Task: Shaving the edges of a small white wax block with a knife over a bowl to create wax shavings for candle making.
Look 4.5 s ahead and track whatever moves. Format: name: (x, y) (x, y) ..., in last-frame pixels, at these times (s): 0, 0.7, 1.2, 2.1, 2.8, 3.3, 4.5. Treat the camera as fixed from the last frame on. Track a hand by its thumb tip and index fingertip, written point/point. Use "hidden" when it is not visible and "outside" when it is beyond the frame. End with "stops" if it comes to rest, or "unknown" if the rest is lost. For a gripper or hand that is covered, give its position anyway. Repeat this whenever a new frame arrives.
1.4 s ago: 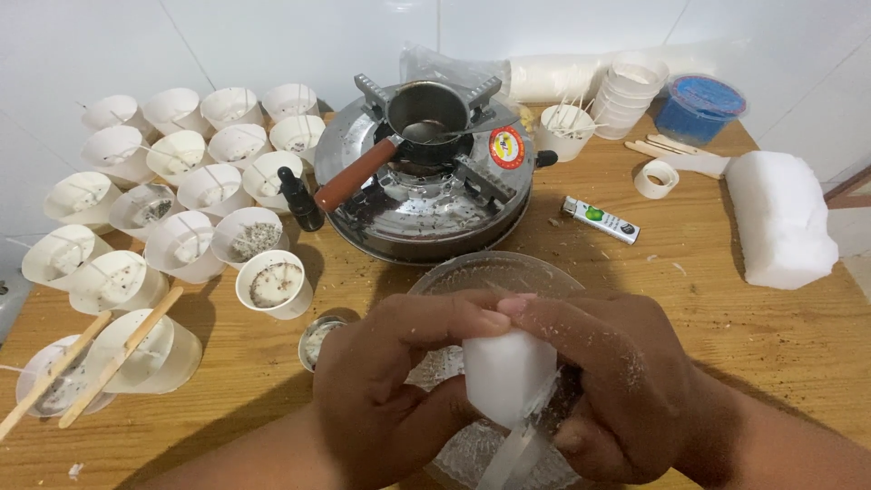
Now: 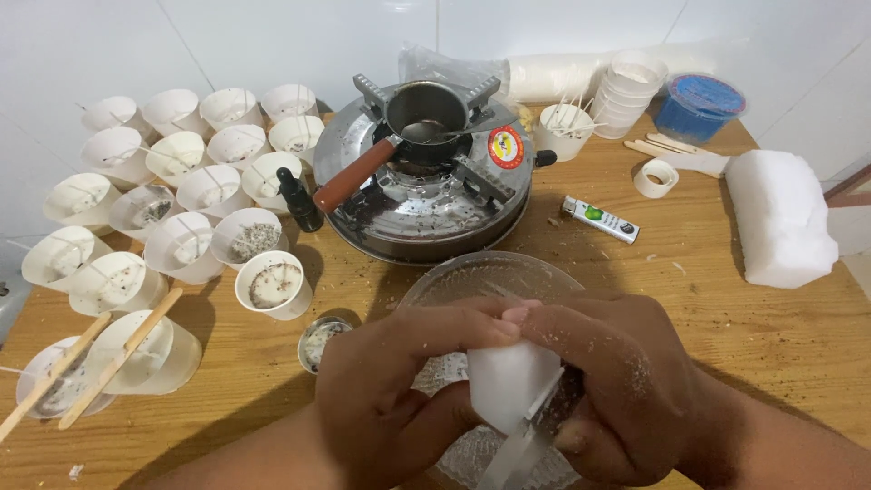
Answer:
small white wax block: (512, 382) (516, 388) (517, 388) (519, 396) (518, 402) (514, 402) (436, 241)
knife with dark handle: (536, 433) (536, 434) (537, 428) (540, 436) (541, 436) (539, 432) (549, 362)
left hand: (497, 388)/(500, 333) (504, 391)/(513, 336) (502, 396)/(513, 338) (510, 406)/(524, 356) (510, 406)/(526, 359) (508, 409)/(529, 361) (391, 232)/(469, 210)
right hand: (568, 435)/(525, 321) (558, 431)/(526, 322) (565, 431)/(528, 326) (571, 435)/(533, 342) (566, 418)/(538, 346) (563, 407)/(544, 347) (564, 397)/(538, 265)

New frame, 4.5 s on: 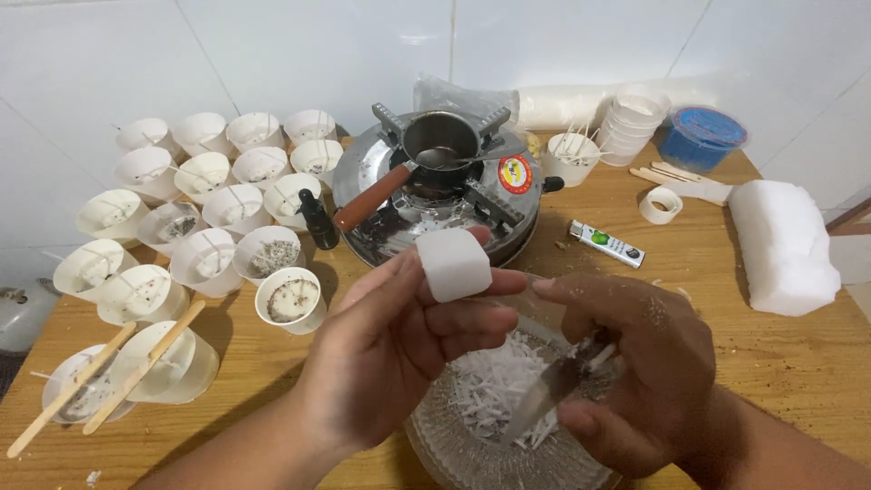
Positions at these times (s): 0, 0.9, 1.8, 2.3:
small white wax block: (453, 264) (453, 268) (498, 323) (500, 328)
knife with dark handle: (558, 380) (540, 380) (522, 382) (522, 388)
left hand: (414, 255)/(484, 236) (412, 253)/(475, 255) (470, 313)/(518, 275) (471, 319)/(520, 282)
right hand: (573, 413)/(548, 288) (568, 385)/(546, 272) (543, 395)/(523, 272) (545, 397)/(522, 281)

